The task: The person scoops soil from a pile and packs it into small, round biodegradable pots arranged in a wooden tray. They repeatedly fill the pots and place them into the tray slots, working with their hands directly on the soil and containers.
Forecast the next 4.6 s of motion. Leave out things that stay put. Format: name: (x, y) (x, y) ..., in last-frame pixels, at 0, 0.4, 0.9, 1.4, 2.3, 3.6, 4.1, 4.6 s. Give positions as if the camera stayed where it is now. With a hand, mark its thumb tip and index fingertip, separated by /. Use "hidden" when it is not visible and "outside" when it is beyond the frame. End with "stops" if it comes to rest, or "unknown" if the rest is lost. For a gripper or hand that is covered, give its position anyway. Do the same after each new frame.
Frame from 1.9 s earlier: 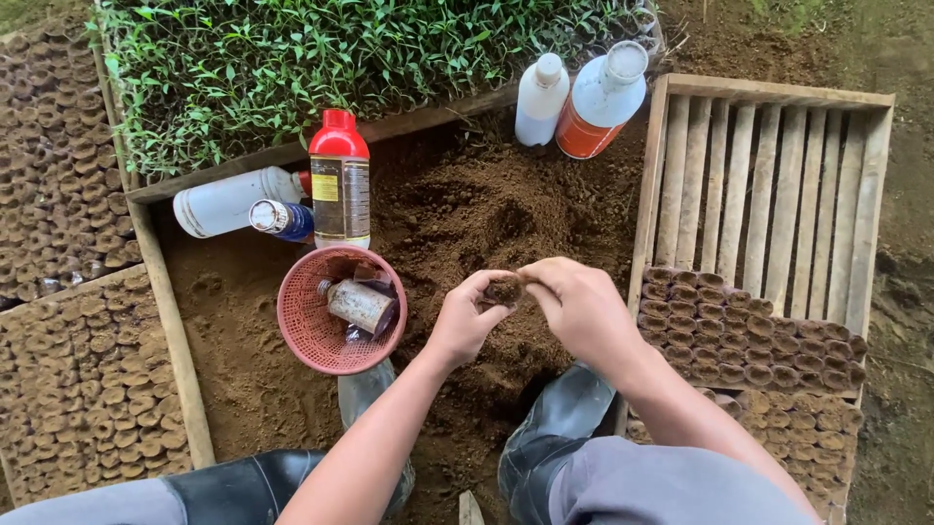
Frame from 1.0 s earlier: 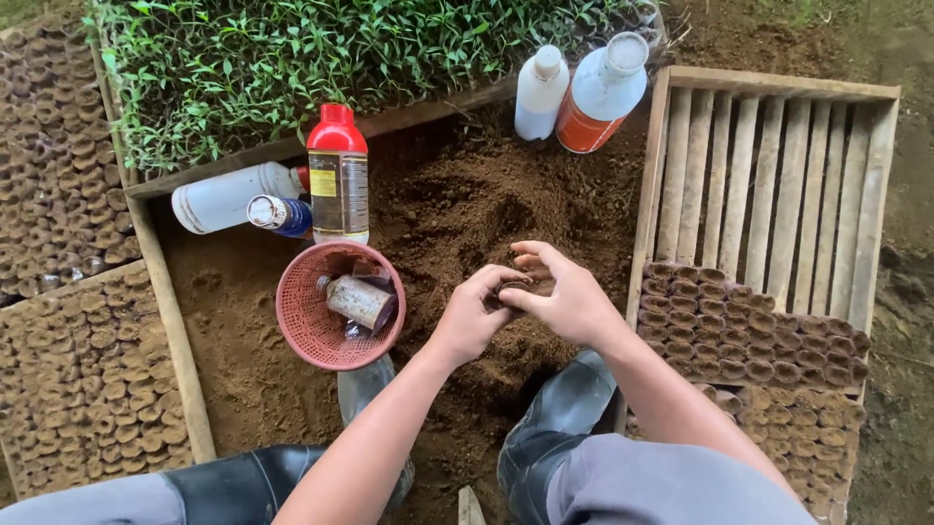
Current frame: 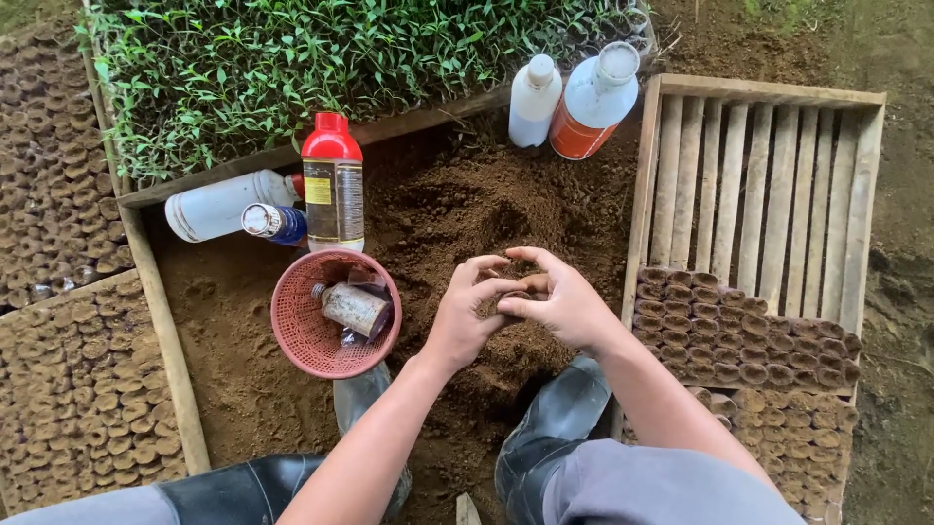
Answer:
small soil-filled plastic seedling pot: (504, 292) (504, 297) (506, 299) (511, 291) (645, 275) (711, 278) (719, 282) (710, 281)
left hand: (521, 314)/(523, 286) (526, 316)/(526, 285) (526, 318)/(526, 290) (507, 300)/(513, 284) (652, 272)/(661, 274) (707, 290)/(715, 274) (728, 299)/(736, 271) (729, 298)/(736, 272)
right hand: (503, 307)/(510, 249) (513, 293)/(519, 251) (514, 309)/(520, 253) (531, 306)/(538, 253) (648, 277)/(657, 241) (738, 283)/(736, 267) (738, 281)/(739, 269) (723, 280)/(728, 268)

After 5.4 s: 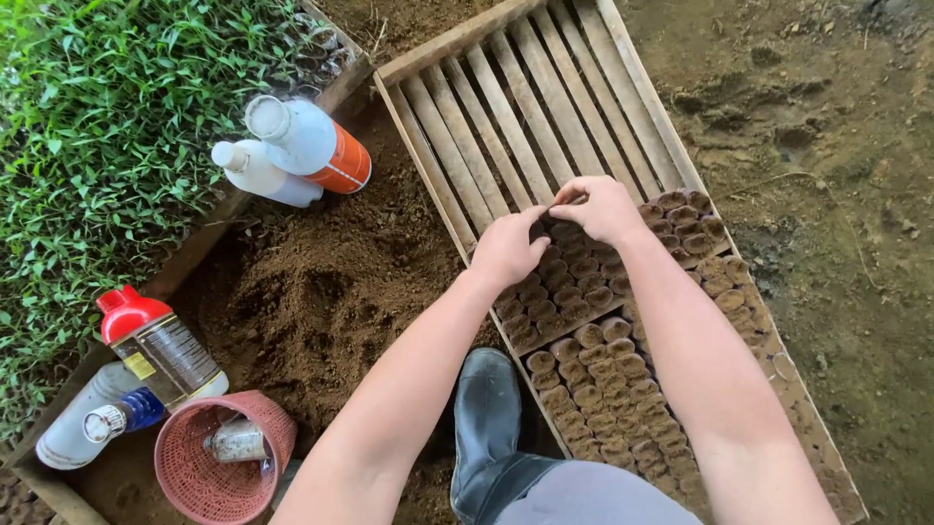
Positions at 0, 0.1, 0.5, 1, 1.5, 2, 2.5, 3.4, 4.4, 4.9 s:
small soil-filled plastic seedling pot: hidden hidden hidden hidden hidden hidden hidden (257, 449) (218, 449) (288, 387)
left hand: (548, 241)/(545, 209) (548, 240)/(545, 209) (502, 218)/(504, 192) (401, 265)/(417, 231) (289, 399)/(306, 347) (230, 496)/(233, 486) (278, 443)/(254, 439) (268, 434)/(254, 437) (216, 445)/(218, 442) (281, 381)/(291, 390)
right hand: (551, 216)/(552, 202) (552, 217)/(553, 203) (571, 186)/(562, 183) (389, 315)/(364, 280) (305, 374)/(314, 366) (228, 456)/(236, 458) (242, 464)/(250, 458) (237, 457)/(247, 455) (216, 447)/(203, 436) (299, 382)/(297, 384)

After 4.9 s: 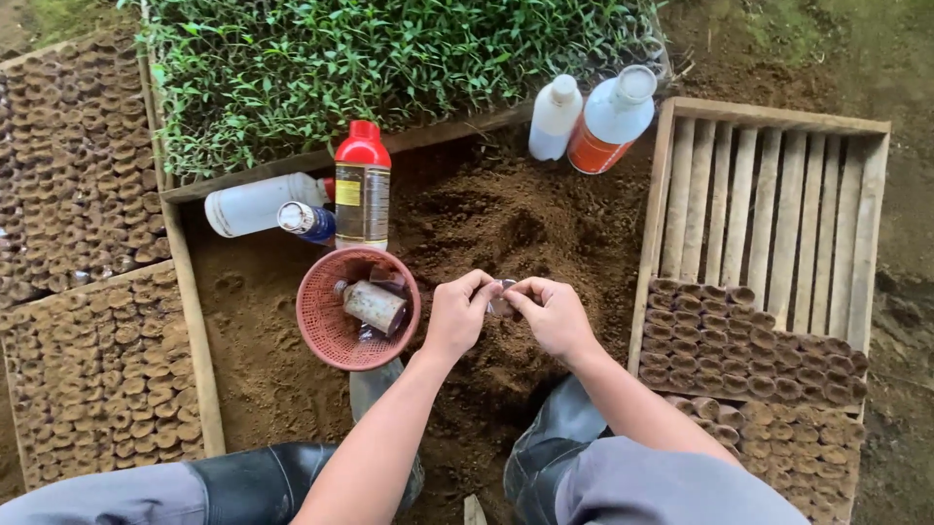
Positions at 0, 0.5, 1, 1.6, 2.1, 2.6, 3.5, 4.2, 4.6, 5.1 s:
small soil-filled plastic seedling pot: (499, 292) (515, 298) (517, 286) (515, 289) (516, 285) (503, 288) (494, 265) (520, 295) (520, 292) (501, 279)
left hand: (502, 283)/(506, 295) (509, 281)/(512, 293) (515, 295)/(518, 287) (521, 291)/(507, 283) (521, 285)/(515, 285) (505, 282)/(505, 284) (498, 301)/(504, 268) (516, 348)/(523, 311) (519, 348)/(526, 307) (509, 323)/(512, 279)
right hand: (507, 293)/(501, 293) (522, 303)/(517, 297) (519, 302)/(517, 282) (523, 292)/(521, 289) (524, 297)/(517, 289) (505, 344)/(502, 318) (505, 324)/(510, 284) (546, 298)/(521, 283) (550, 299)/(521, 282) (518, 352)/(519, 311)

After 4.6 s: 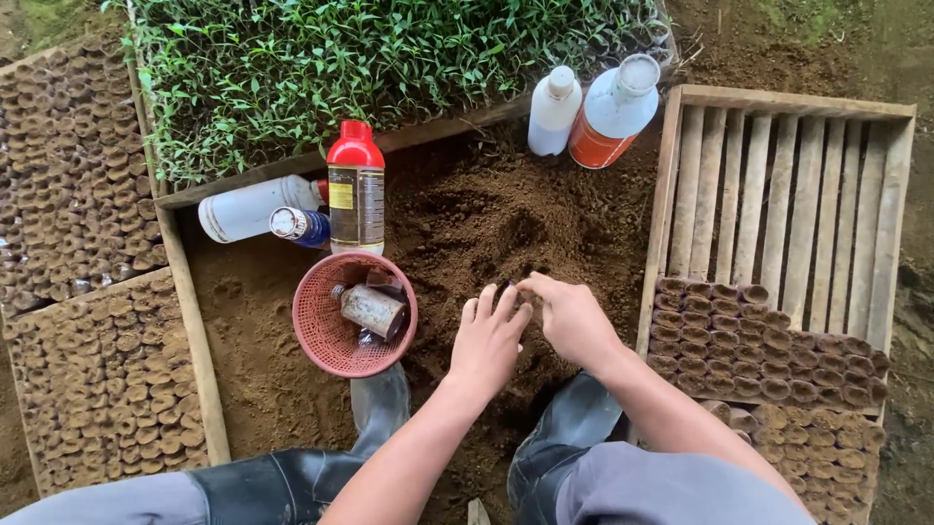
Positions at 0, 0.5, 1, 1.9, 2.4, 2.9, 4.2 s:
small soil-filled plastic seedling pot: (520, 295) (500, 281) (511, 285) (523, 292) (527, 296) (506, 289) (526, 300)
left hand: (519, 351)/(526, 309) (508, 327)/(511, 281) (517, 339)/(519, 299) (534, 351)/(529, 311) (538, 361)/(541, 319) (513, 339)/(515, 293) (511, 291)/(510, 277)
right hand: (550, 302)/(520, 284) (519, 354)/(520, 312) (549, 295)/(535, 284) (544, 298)/(528, 288) (540, 303)/(533, 284) (538, 354)/(528, 321) (538, 307)/(521, 290)

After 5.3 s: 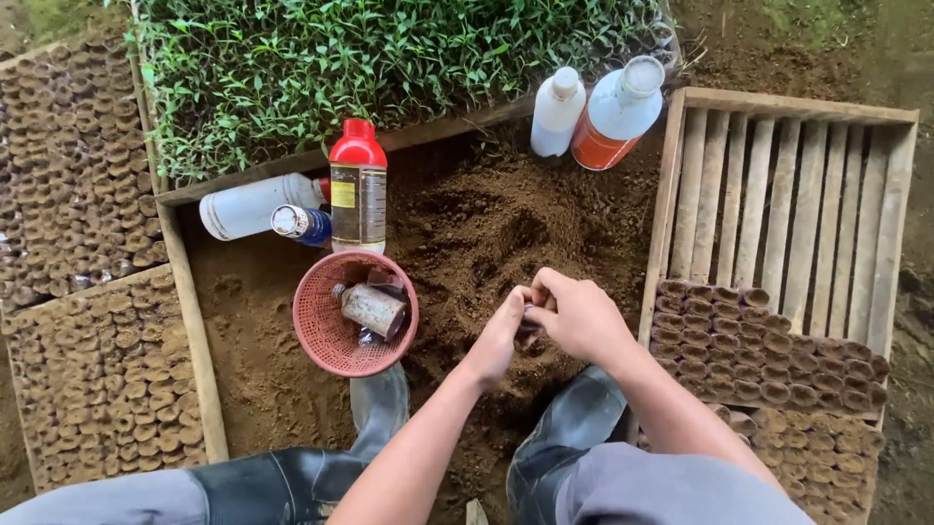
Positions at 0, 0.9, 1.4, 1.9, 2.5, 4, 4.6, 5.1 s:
small soil-filled plastic seedling pot: (530, 315) (498, 296) (514, 318) (523, 321) (530, 319) (516, 308) (524, 312) (521, 314)
left hand: (517, 294)/(547, 309) (508, 318)/(516, 280) (535, 338)/(531, 293) (552, 343)/(542, 299) (551, 339)/(547, 306) (537, 327)/(530, 279) (543, 335)/(539, 291) (540, 331)/(550, 295)
right hand: (530, 315)/(538, 305) (533, 321)/(532, 317) (534, 316)/(512, 313) (531, 324)/(530, 305) (525, 324)/(540, 306) (529, 297)/(514, 288) (530, 310)/(531, 300) (525, 308)/(543, 295)

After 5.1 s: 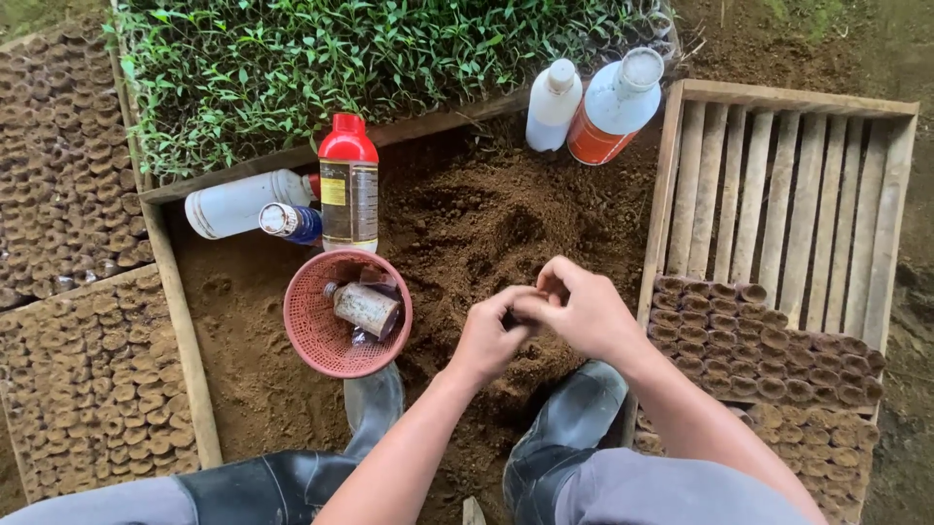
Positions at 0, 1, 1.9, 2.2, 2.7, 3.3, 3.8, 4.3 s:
left hand: (536, 330)/(546, 294) (525, 320)/(524, 277) (530, 325)/(534, 295) (532, 323)/(537, 299) (542, 327)/(544, 300) stops
right hand: (521, 307)/(539, 294) (534, 307)/(523, 297) (514, 314)/(523, 276) (525, 302)/(530, 268) (522, 318)/(529, 264) (524, 309)/(527, 267) (523, 321)/(525, 270) (533, 314)/(534, 263)

